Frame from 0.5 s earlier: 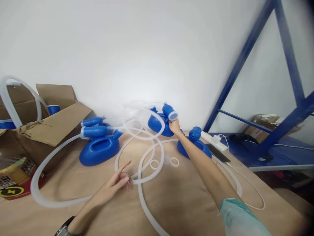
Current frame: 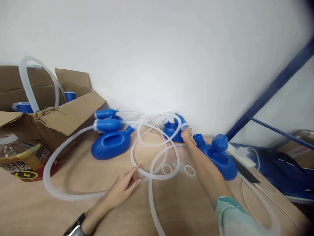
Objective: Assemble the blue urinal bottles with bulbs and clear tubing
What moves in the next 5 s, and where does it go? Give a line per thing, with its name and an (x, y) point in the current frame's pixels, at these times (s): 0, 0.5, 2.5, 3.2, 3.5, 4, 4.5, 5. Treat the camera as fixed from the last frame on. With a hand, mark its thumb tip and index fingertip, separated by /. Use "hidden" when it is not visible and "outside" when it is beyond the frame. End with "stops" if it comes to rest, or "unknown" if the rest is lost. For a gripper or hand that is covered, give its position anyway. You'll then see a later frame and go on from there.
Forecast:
blue urinal bottle: (218, 161) (218, 161) (211, 168) (225, 178) (226, 181) (223, 178) (228, 183) (229, 182)
blue bulb with spout: (219, 144) (219, 144) (219, 144) (223, 157) (223, 161) (227, 163) (222, 161) (227, 159)
white plastic ring: (167, 169) (167, 169) (179, 181) (211, 163) hidden hidden hidden (216, 172)
white plastic ring: (189, 170) (189, 170) (189, 170) (189, 170) (189, 170) (189, 170) (189, 170) (188, 180)
left hand: (139, 179)/(141, 164) (140, 183)/(144, 174) (175, 183)/(181, 180) (199, 164)/(203, 158) (204, 180)/(211, 173) (198, 182)/(194, 186) (211, 162)/(211, 165) (185, 186)/(188, 178)
right hand: (179, 127)/(182, 126) (181, 146)/(182, 143) (222, 162)/(218, 156) (225, 168)/(221, 161) (224, 170)/(221, 163) (225, 170)/(222, 165) (224, 170)/(218, 162) (231, 167)/(226, 159)

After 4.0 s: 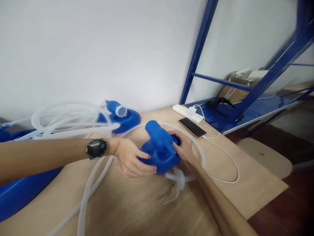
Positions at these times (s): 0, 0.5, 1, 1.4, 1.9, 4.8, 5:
blue urinal bottle: (160, 156) (159, 160) (161, 153) (158, 163) (145, 169) stops
blue bulb with spout: (159, 138) (160, 136) (163, 132) (159, 136) (163, 137) (143, 155) (140, 152)
white plastic ring: hidden hidden (135, 165) (112, 212) outside stops
white plastic ring: (134, 168) (134, 168) (134, 174) (134, 175) (124, 150) (128, 153) (127, 150)
left hand: (135, 176)/(133, 181) (144, 146)/(150, 146) (136, 177)/(140, 166) (134, 180)/(139, 167) (131, 149)/(138, 143) unknown
right hand: (169, 141)/(166, 137) (171, 141)/(165, 134) (174, 135)/(171, 127) (166, 131)/(166, 114) (170, 135)/(168, 124) (152, 149)/(153, 133) (150, 148)/(151, 133)

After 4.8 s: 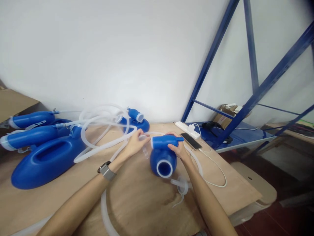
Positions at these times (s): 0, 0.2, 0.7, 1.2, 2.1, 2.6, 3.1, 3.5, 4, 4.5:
blue bulb with spout: (165, 142) (163, 141) (158, 138) (152, 135) (143, 164) (124, 183) (129, 176) (134, 156) (144, 147) (139, 143)
white plastic ring: (152, 142) (151, 141) (146, 138) (135, 134) hidden hidden hidden hidden hidden hidden
translucent cap with strap: hidden (148, 147) (144, 139) (133, 134) hidden hidden (92, 193) (106, 156) (136, 155) (121, 136)
right hand: (166, 144)/(166, 135) (165, 143)/(163, 135) (158, 142)/(156, 130) (150, 145)/(154, 125) (150, 156)/(142, 149) (148, 187)/(116, 181) (133, 192)/(130, 162) (131, 163)/(129, 146) (146, 127)/(139, 136) (140, 159)/(141, 138)

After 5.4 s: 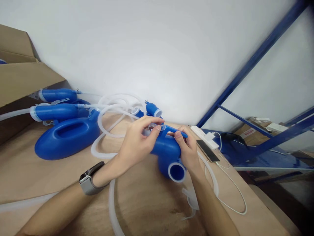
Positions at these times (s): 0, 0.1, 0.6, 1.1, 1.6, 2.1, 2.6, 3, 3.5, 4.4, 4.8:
blue urinal bottle: (171, 165) (171, 165) (171, 165) (171, 165) (171, 165) (171, 165) (171, 165) (171, 165) (171, 165) (177, 165) (180, 170)
blue bulb with spout: (166, 142) (166, 142) (165, 141) (165, 143) (171, 139) (161, 143) (157, 148) stops
translucent cap with strap: (151, 129) (149, 131) (147, 131) (149, 130) (153, 133) hidden hidden hidden (149, 160) stops
clear corrugated tube with cap: (112, 184) (112, 184) (112, 184) (112, 184) (112, 184) (112, 184) (124, 154) (122, 156) (132, 169) (139, 207) (139, 190)
left hand: (160, 125)/(165, 123) (160, 125)/(163, 127) (163, 125)/(164, 128) (171, 134)/(166, 129) (166, 142)/(163, 119) (155, 146)/(165, 136) (156, 163)/(165, 147) (176, 168)/(188, 147) (190, 182)/(191, 148) (166, 176)/(187, 164) (161, 166)/(186, 177)
right hand: (175, 128)/(176, 139) (175, 129)/(176, 138) (176, 129)/(174, 136) (174, 131)/(173, 136) (190, 129)/(180, 125) (192, 205)/(188, 182) (202, 201)/(198, 188) (190, 161)/(207, 181) (188, 200)/(173, 178) (181, 158)/(175, 150) (184, 163)/(176, 153)

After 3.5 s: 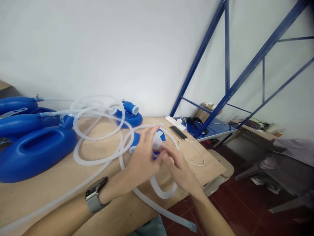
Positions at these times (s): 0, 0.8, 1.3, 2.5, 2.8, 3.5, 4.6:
blue urinal bottle: (157, 142) (157, 146) (160, 149) (164, 158) stops
clear corrugated tube with cap: (122, 151) (134, 181) (132, 171) (125, 168) (118, 169) (130, 192) (135, 190)
left hand: (163, 147)/(160, 126) (150, 155)/(163, 142) (145, 150)/(164, 150) (149, 187)/(159, 170) (148, 186)/(157, 172) (163, 134)/(164, 138) (150, 146)/(153, 140)
right hand: (161, 154)/(152, 148) (159, 140)/(154, 136) (162, 143)/(155, 139) (163, 155)/(157, 148) (163, 155)/(158, 148) (164, 151)/(160, 145) (163, 153)/(158, 147)

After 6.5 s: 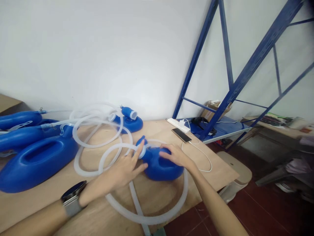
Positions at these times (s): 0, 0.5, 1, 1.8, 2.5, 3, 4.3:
blue urinal bottle: (163, 164) (162, 166) (161, 165) (161, 166) (162, 166) (173, 157) (156, 130)
clear corrugated tube with cap: (118, 206) (116, 209) (116, 210) (116, 217) (120, 216) (137, 197) (137, 175)
left hand: (145, 163)/(145, 143) (150, 156)/(153, 150) (152, 157)/(149, 154) (148, 148)/(148, 149) (146, 152)/(149, 147) (130, 189)/(131, 189) (140, 218)/(139, 213)
right hand: (158, 151)/(159, 153) (152, 149)/(160, 151) (152, 153)/(157, 151) (150, 153)/(158, 151) (152, 151)/(160, 150) (171, 140)/(176, 142) (154, 120)/(156, 117)

